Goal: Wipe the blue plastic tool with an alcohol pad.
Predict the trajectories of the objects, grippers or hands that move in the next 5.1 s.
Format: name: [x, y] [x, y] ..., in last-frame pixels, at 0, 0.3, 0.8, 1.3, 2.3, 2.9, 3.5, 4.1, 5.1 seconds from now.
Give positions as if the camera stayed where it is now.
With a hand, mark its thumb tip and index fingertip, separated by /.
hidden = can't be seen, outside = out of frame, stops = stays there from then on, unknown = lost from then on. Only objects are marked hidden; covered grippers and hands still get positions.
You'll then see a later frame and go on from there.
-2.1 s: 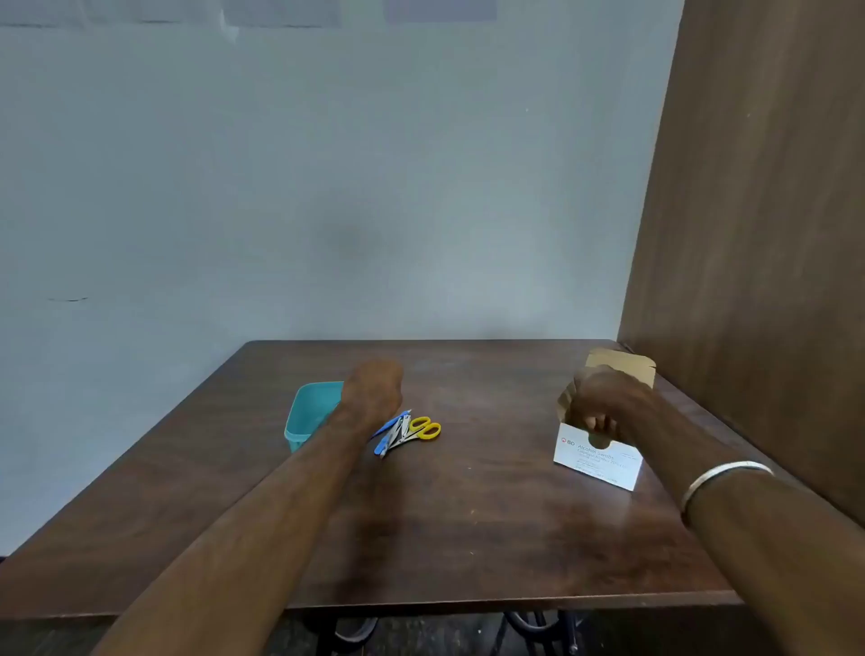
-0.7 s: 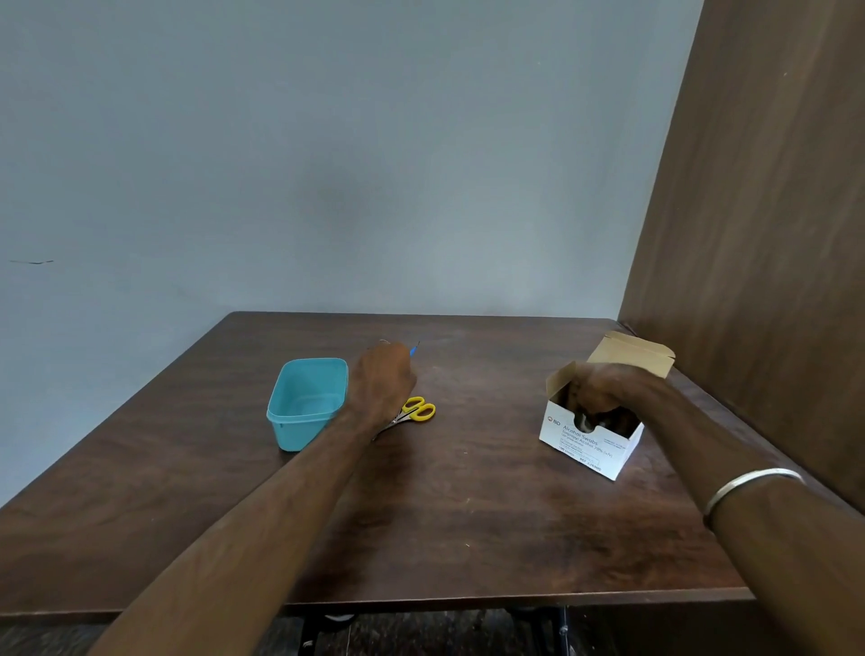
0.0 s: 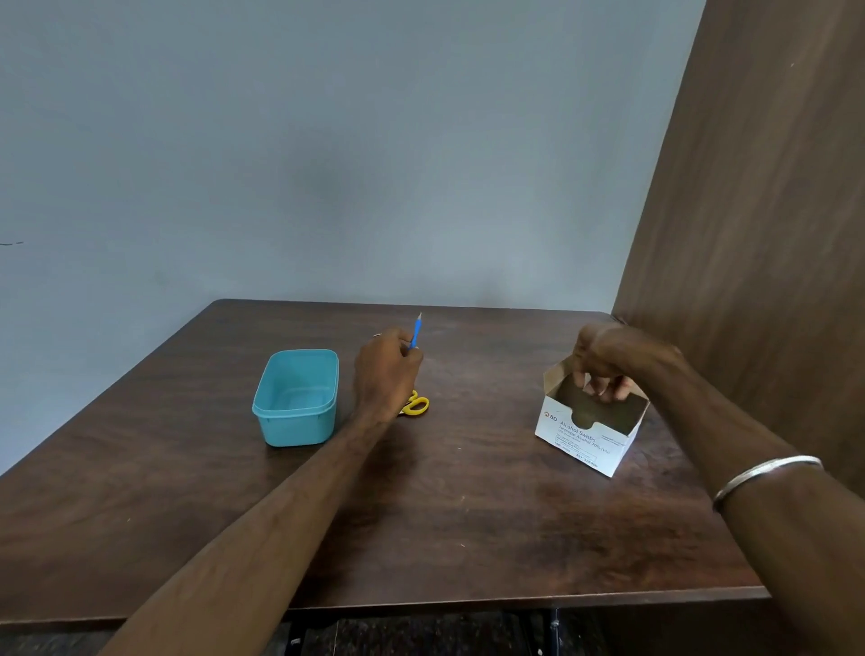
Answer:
thin blue plastic cuticle tool: [414, 342] [406, 345] [417, 349] [431, 351] [429, 354] [436, 361] [430, 354] stops
small white alcohol pad: hidden hidden [432, 339] [447, 331] [449, 338] [456, 336] [462, 330] [443, 334] [441, 334]
left hand: [412, 347]/[413, 343] [410, 341]/[403, 334] [421, 348]/[416, 335] [432, 355]/[431, 337] [416, 365]/[427, 347] [431, 368]/[437, 346] [425, 362]/[427, 341] [430, 360]/[431, 335] [419, 359]/[437, 369]
right hand: [595, 387]/[584, 390] [558, 338]/[550, 345] [432, 333]/[432, 330] [445, 326]/[448, 325] [450, 334]/[447, 334] [457, 335]/[451, 335] [464, 329]/[460, 332] [444, 337]/[435, 336] [437, 338]/[427, 343]

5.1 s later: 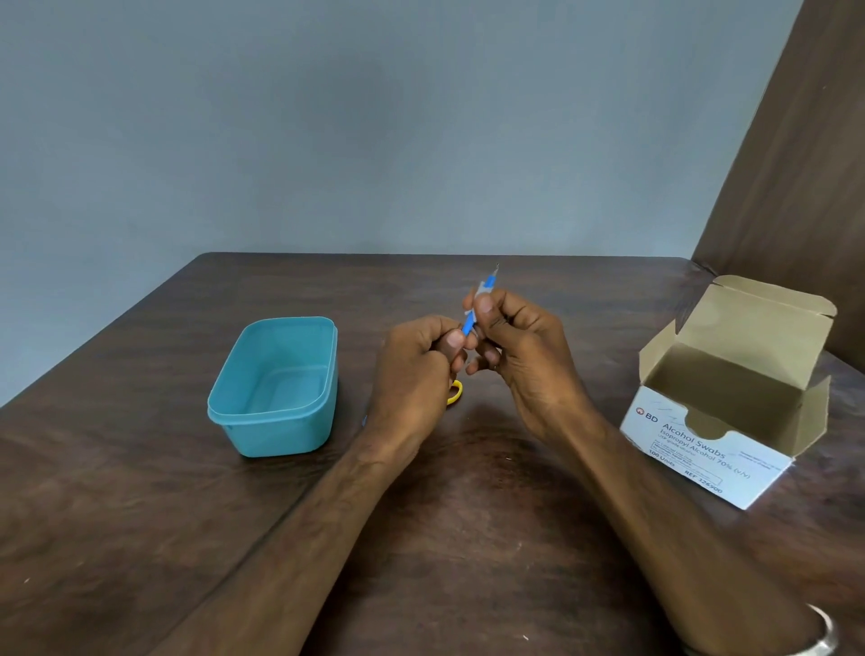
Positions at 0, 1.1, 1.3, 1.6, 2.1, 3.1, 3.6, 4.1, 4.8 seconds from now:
thin blue plastic cuticle tool: [470, 319] [441, 324] [435, 313] [447, 298] [479, 296] [496, 322] [477, 303] [453, 320] [428, 302]
small white alcohol pad: [481, 295] [436, 332] [441, 332] [469, 315] [533, 270] [527, 271] [479, 293] [449, 329] [460, 323]
left hand: [449, 332]/[476, 347] [431, 284]/[442, 293] [414, 272]/[424, 275] [419, 273]/[424, 275] [448, 296]/[457, 303] [502, 333]/[507, 327] [462, 319]/[482, 338] [452, 285]/[443, 282] [415, 271]/[402, 271]
right hand: [474, 301]/[460, 309] [438, 331]/[437, 335] [440, 333]/[438, 335] [468, 319]/[465, 319] [532, 267]/[519, 277] [522, 275]/[505, 275] [476, 302]/[458, 302] [453, 328]/[448, 341] [461, 327]/[454, 324]

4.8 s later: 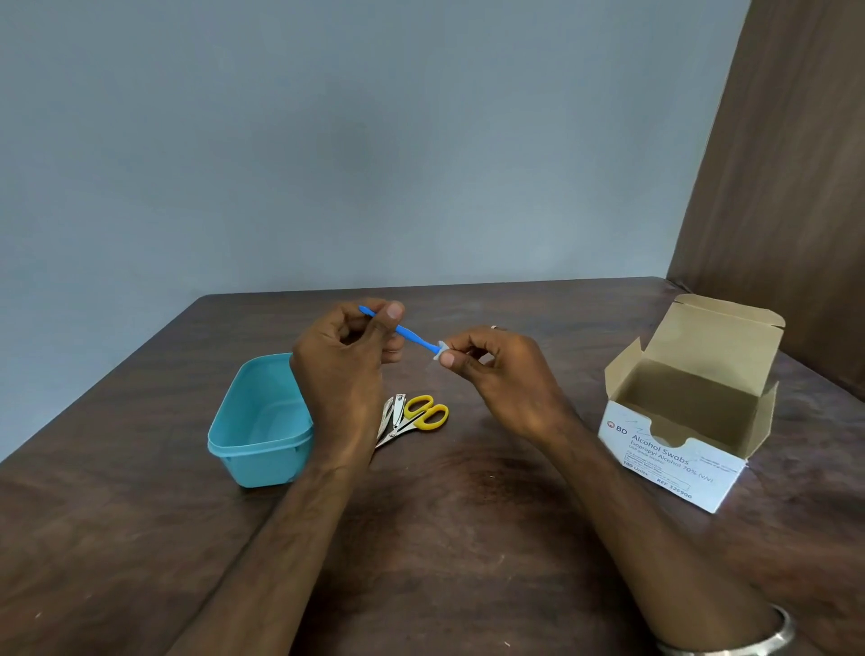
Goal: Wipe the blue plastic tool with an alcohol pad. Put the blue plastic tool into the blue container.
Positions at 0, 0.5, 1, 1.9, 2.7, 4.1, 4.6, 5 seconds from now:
thin blue plastic cuticle tool: [408, 333] [448, 349] [433, 348] [440, 362] [286, 375] hidden hidden hidden
small white alcohol pad: [441, 350] [479, 326] [491, 306] [455, 333] [435, 362] [444, 367] stops
left hand: [394, 305]/[383, 306] [430, 350]/[438, 335] [431, 350]/[431, 336] [442, 362]/[443, 352] [291, 385]/[280, 388] [367, 410]/[369, 409] [376, 419]/[376, 411] [386, 421]/[381, 406]
right hand: [441, 354]/[435, 351] [482, 326]/[474, 328] [493, 310]/[488, 302] [458, 327]/[454, 330] [436, 356]/[432, 350] [439, 349]/[451, 363] stops

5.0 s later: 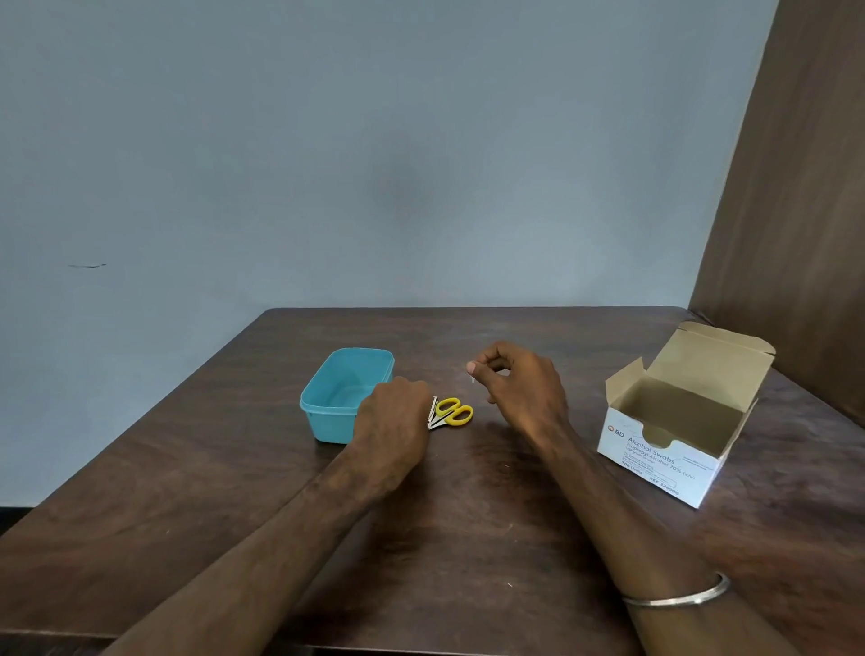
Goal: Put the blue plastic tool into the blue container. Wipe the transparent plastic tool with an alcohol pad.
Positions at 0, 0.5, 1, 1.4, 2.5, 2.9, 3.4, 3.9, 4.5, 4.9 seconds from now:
translucent nail file with blue handle: hidden hidden [464, 355] [470, 352] [469, 352] [450, 371] [445, 356] [477, 347] stops
small white alcohol pad: [472, 375] [478, 365] [481, 348] [483, 347] [464, 365] [450, 381] [455, 378] [502, 330] [488, 325] [480, 333]
left hand: [422, 414]/[418, 402] [411, 389]/[414, 379] [465, 368]/[467, 370] [458, 360]/[468, 355] [465, 363]/[461, 345] [445, 338]/[449, 355] [437, 334]/[438, 334] [455, 347]/[459, 349] [469, 377]/[477, 378] [470, 372]/[480, 370]
right hand: [468, 362]/[478, 370] [473, 366]/[481, 353] [483, 347]/[479, 344] [483, 345]/[478, 339] [466, 362]/[460, 363] [449, 378]/[446, 386] [455, 374]/[451, 376] [504, 331]/[495, 339] [490, 333]/[480, 330] [483, 336]/[475, 336]

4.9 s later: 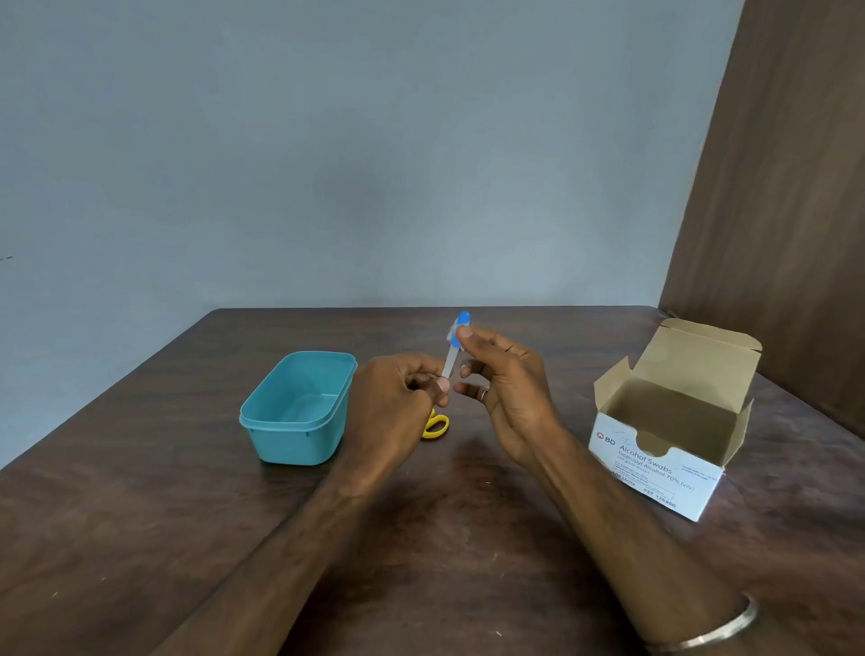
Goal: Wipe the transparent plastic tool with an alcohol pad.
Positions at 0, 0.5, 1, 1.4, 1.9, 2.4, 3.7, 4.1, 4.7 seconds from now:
translucent nail file with blue handle: [453, 353] [455, 352] [452, 355] [466, 357] [465, 362] [422, 338] [409, 344] [422, 356] [410, 350]
small white alcohol pad: [456, 331] [457, 333] [457, 333] [479, 319] [480, 325] [443, 351] [437, 365] [452, 368] [454, 343]
left hand: [444, 376]/[457, 373] [448, 372]/[459, 369] [442, 376]/[456, 375] [450, 390]/[472, 382] [460, 377]/[471, 371] [425, 345]/[427, 347] [420, 344]/[407, 332] [424, 343]/[424, 341] [391, 323]/[400, 339]
right hand: [458, 335]/[449, 335] [458, 334]/[451, 337] [455, 336]/[448, 337] [478, 318]/[465, 321] [478, 328]/[463, 330] [450, 349]/[443, 343] [441, 361]/[435, 366] [454, 361]/[451, 375] [458, 341]/[450, 334]

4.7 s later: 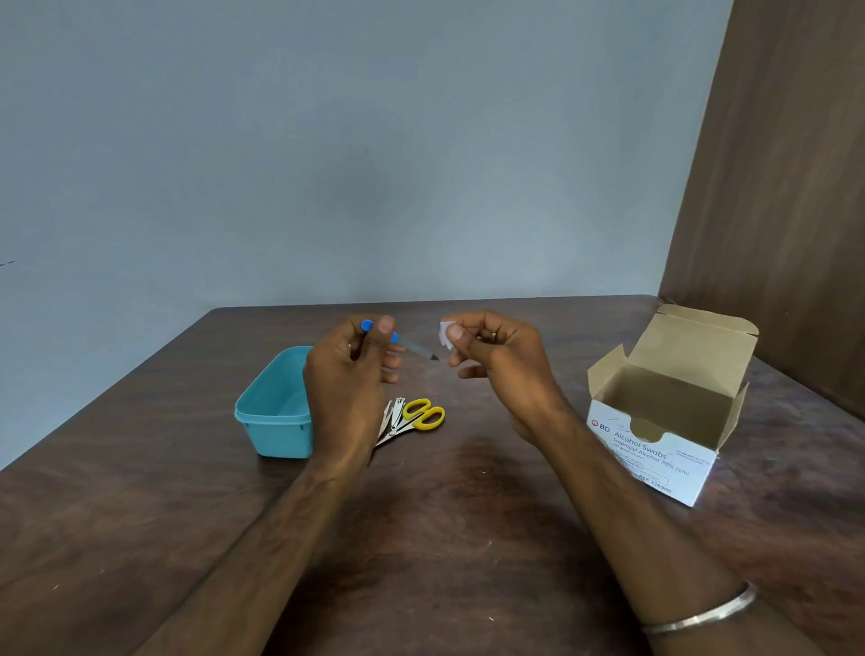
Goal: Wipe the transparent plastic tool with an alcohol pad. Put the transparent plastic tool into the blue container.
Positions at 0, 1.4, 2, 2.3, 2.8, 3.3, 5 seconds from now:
translucent nail file with blue handle: [401, 341] [405, 349] [408, 342] [405, 357] [405, 358] [403, 354] [347, 335]
small white alcohol pad: [446, 334] [426, 366] [437, 355] [420, 358] [415, 369] [419, 368] [438, 368]
left hand: [382, 314]/[391, 331] [392, 320]/[394, 307] [390, 312]/[397, 316] [396, 319]/[397, 329] [395, 319]/[396, 330] [389, 318]/[390, 328] [343, 341]/[344, 334]
right hand: [450, 331]/[442, 325] [423, 364]/[419, 355] [433, 355]/[427, 349] [422, 354]/[415, 348] [414, 365]/[412, 356] [417, 367]/[413, 357] [438, 362]/[432, 348]

